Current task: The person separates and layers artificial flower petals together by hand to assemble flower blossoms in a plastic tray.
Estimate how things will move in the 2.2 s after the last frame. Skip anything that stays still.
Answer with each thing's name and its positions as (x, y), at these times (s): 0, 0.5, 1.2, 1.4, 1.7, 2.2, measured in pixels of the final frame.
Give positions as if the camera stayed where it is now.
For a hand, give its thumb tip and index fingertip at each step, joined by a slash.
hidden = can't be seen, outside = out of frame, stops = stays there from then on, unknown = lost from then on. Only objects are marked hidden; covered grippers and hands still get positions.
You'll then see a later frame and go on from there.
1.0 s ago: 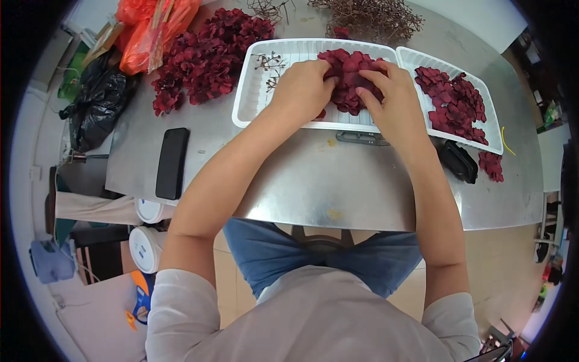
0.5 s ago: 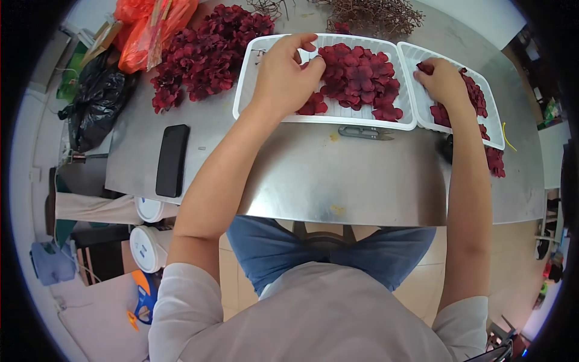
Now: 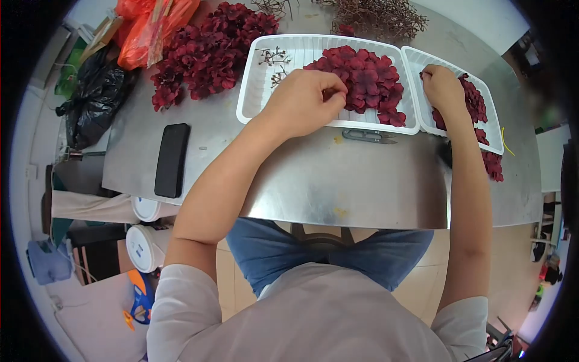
dark red fabric petal stack: (423, 75) (429, 77) (353, 71) (356, 76) (354, 85) (355, 83)
left hand: (334, 99)/(339, 97) (339, 112)/(342, 109) (353, 85)/(349, 86) (355, 88)/(352, 89) (350, 81)/(346, 87) (353, 84)/(326, 100)
right hand: (425, 75)/(427, 74) (434, 71)/(437, 70) (368, 67)/(358, 71) (374, 60)/(363, 61) (364, 87)/(357, 77) (361, 87)/(357, 80)

